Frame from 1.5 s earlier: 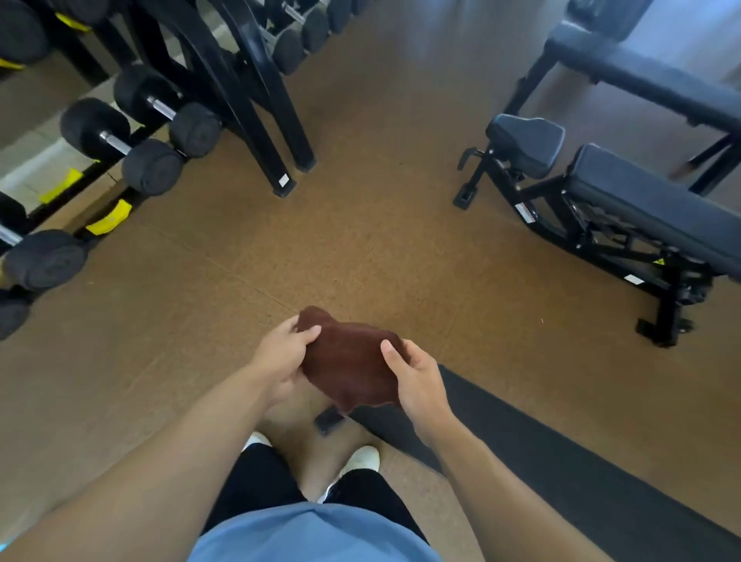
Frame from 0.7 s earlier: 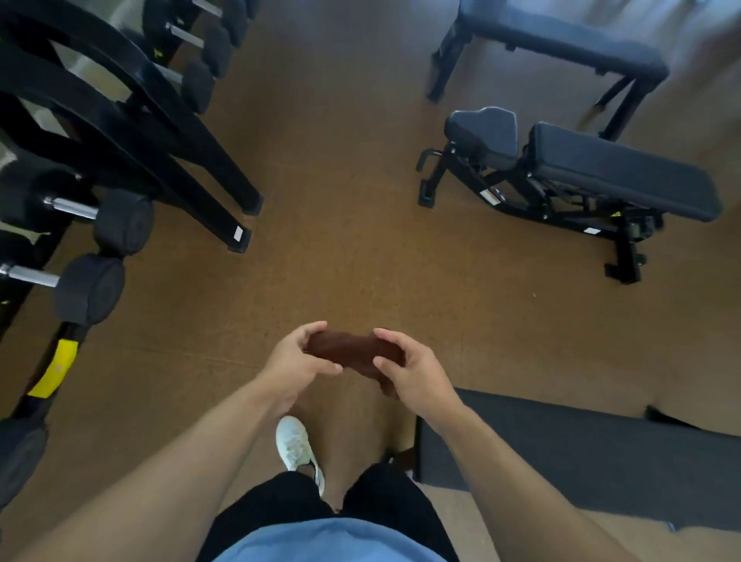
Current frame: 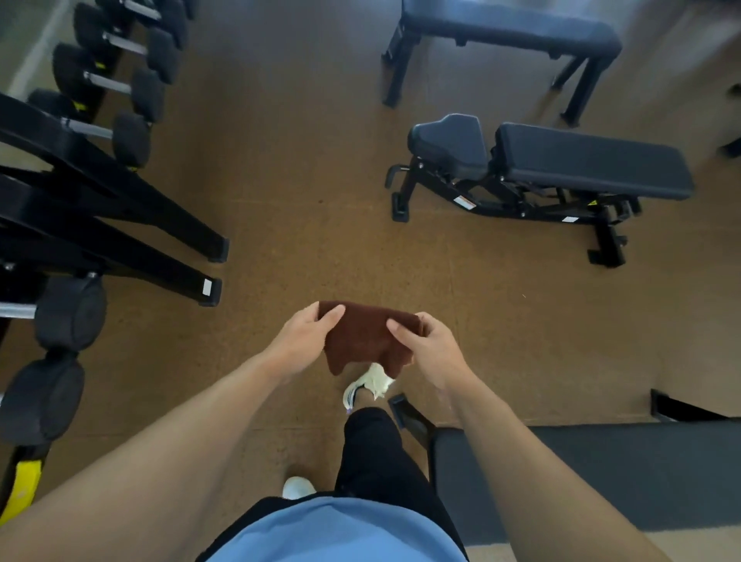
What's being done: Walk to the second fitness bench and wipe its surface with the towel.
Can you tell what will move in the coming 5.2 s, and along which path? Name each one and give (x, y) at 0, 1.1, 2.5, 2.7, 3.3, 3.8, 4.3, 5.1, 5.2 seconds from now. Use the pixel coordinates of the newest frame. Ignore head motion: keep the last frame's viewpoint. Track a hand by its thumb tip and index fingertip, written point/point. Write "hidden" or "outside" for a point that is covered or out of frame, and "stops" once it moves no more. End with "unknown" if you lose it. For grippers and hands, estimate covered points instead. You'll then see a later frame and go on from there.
brown towel: (366, 336) (456, 133) (444, 128) (440, 124) (438, 148) (460, 121) (470, 152) (432, 127) (429, 126)
left hand: (341, 305)/(351, 310) (447, 123)/(431, 117) (420, 114)/(409, 123) (414, 117)/(415, 123) (414, 108)/(406, 113) (436, 123)/(424, 124) (441, 148)/(424, 124) (443, 147)/(419, 115) (443, 142)/(418, 112)
right hand: (390, 326)/(398, 335) (465, 127)/(473, 120) (436, 122)/(445, 116) (432, 114)/(433, 120) (429, 155)/(433, 143) (452, 112)/(461, 111) (462, 153)/(476, 150) (428, 116)/(439, 127) (424, 117)/(438, 127)

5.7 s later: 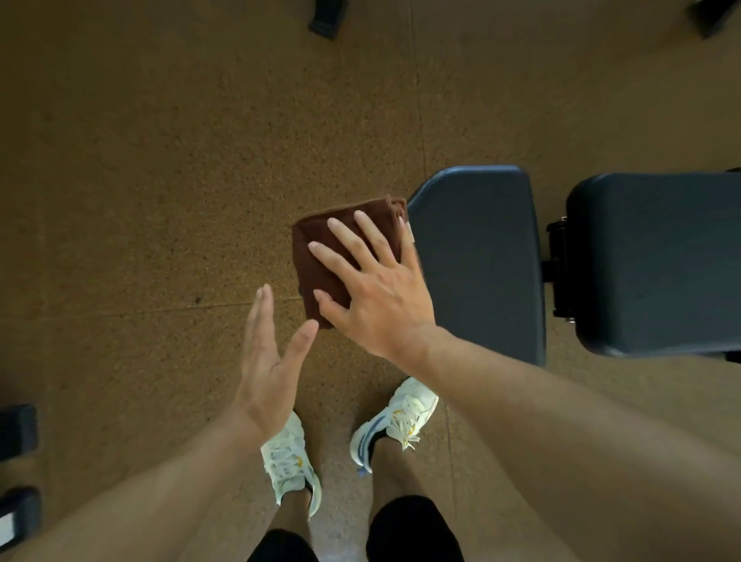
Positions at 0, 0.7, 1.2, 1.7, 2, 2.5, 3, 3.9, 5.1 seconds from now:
brown towel: (350, 257) (490, 342) (517, 243) (440, 176) (417, 190) (424, 246) (415, 332) (668, 432) (649, 279)
left hand: (315, 321)/(267, 279) (431, 321)/(411, 210) (434, 352)/(410, 210) (431, 346)/(405, 212) (426, 347)/(405, 211) (371, 402)/(336, 334) (373, 513)/(334, 455) (609, 407)/(625, 406) (564, 316)/(537, 237)
right hand: (319, 290)/(318, 244) (468, 345)/(506, 323) (516, 236)/(555, 226) (433, 142)/(437, 163) (404, 161)/(419, 178) (390, 263)/(392, 222) (405, 359)/(383, 318) (714, 408)/(684, 391) (606, 307)/(581, 256)

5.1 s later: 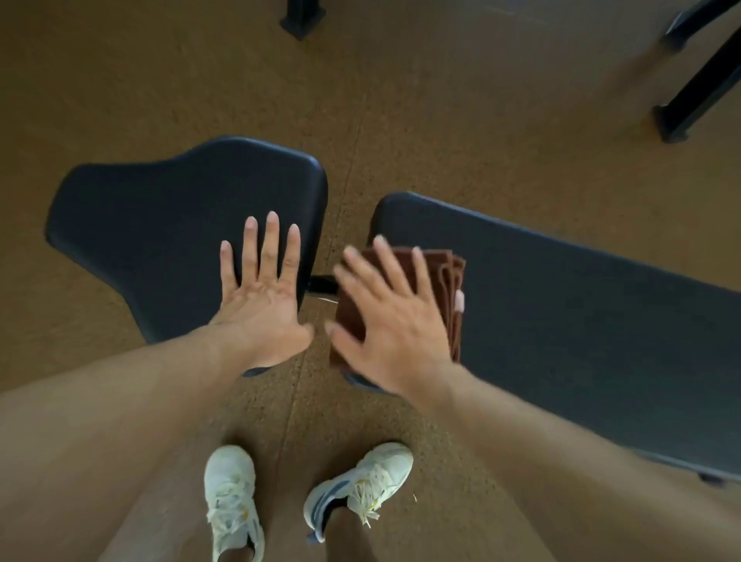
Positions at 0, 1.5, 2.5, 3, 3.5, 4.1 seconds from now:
brown towel: (397, 307) (418, 220) (431, 230) (416, 371) (488, 407) (708, 297)
left hand: (315, 324)/(286, 225) (307, 344)/(292, 232) (333, 306)/(293, 227) (335, 394)/(340, 380) (528, 461)/(429, 378) (536, 244)/(546, 231)
right hand: (331, 318)/(341, 264) (387, 199)/(415, 173) (383, 229)/(411, 184) (431, 427)/(418, 368) (529, 388)/(509, 385) outside

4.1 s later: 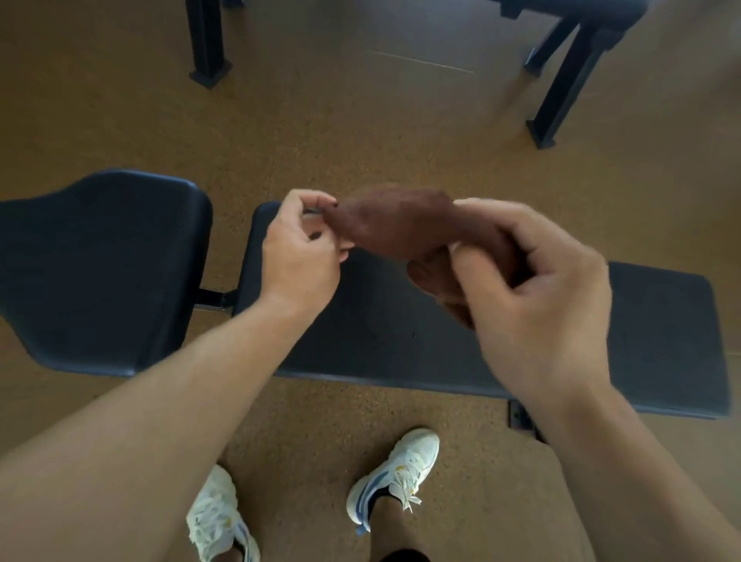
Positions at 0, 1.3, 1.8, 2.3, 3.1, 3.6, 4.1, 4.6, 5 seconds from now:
brown towel: (419, 232) (292, 292) (298, 294) (565, 327) (456, 298) (424, 289) (282, 301) (418, 295) (347, 298)
left hand: (338, 219)/(338, 207) (186, 364)/(169, 336) (273, 291)/(238, 258) (419, 347)/(362, 247) (416, 349)/(361, 249) (331, 324)/(282, 288) (253, 368)/(208, 349) (276, 378)/(232, 357) (331, 359)/(288, 329)
right hand: (465, 243)/(445, 214) (252, 281)/(261, 242) (283, 295)/(278, 261) (566, 310)/(588, 294) (433, 299)/(434, 265) (399, 235)/(411, 207) (253, 350)/(236, 309) (400, 241)/(425, 216) (335, 320)/(316, 286)

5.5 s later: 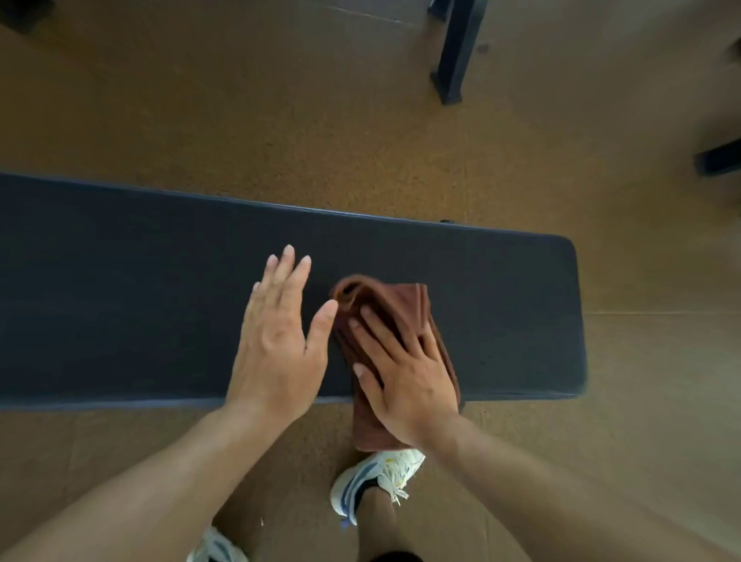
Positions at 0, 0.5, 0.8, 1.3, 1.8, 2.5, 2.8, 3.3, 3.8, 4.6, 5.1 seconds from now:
brown towel: (394, 353) (511, 292) (537, 344) (549, 317) (475, 261) (336, 302) (327, 296) (540, 347) (388, 329) (465, 299) (544, 374)
left hand: (329, 300)/(304, 253) (400, 318)/(379, 264) (436, 310)/(433, 247) (485, 314)/(459, 242) (485, 328)/(455, 243) (329, 423)/(311, 361) (368, 394)/(345, 333) (476, 403)/(447, 341) (346, 425)/(313, 361) (448, 361)/(403, 302) (464, 419)/(424, 357)
right hand: (360, 360)/(355, 319) (502, 251)/(512, 224) (539, 325)/(565, 309) (584, 260)/(575, 271) (452, 201)/(450, 226) (299, 327)/(296, 281) (314, 321)/(293, 277) (561, 315)/(586, 302) (344, 373)/(352, 329) (446, 272)/(443, 235) (586, 351)/(592, 343)

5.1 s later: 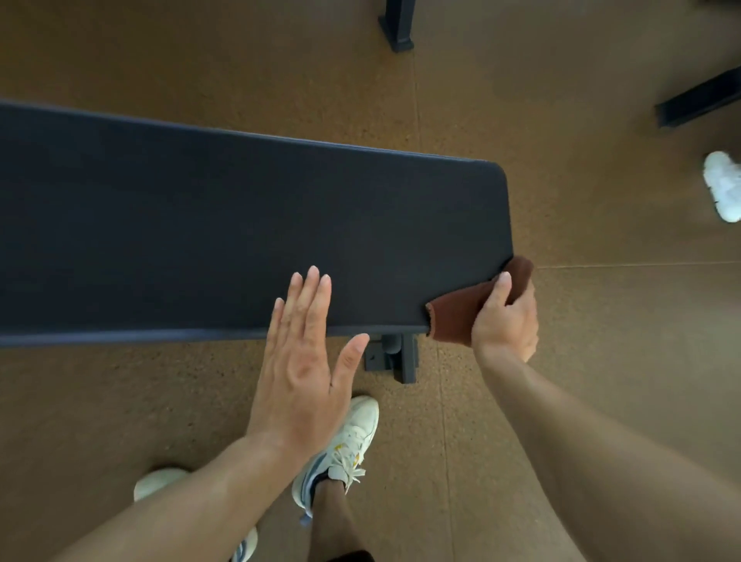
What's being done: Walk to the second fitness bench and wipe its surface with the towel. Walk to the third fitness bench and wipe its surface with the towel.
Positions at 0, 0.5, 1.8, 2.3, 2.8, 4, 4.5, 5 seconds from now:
brown towel: (477, 307) (126, 270) (284, 294) (699, 523) hidden outside outside outside
left hand: (360, 335)/(324, 276) (101, 373)/(49, 319) (121, 468)/(140, 400) outside/(505, 533) unknown
right hand: (514, 276)/(526, 272) (100, 325)/(88, 272) (356, 378)/(279, 323) (736, 478)/(692, 443) unknown

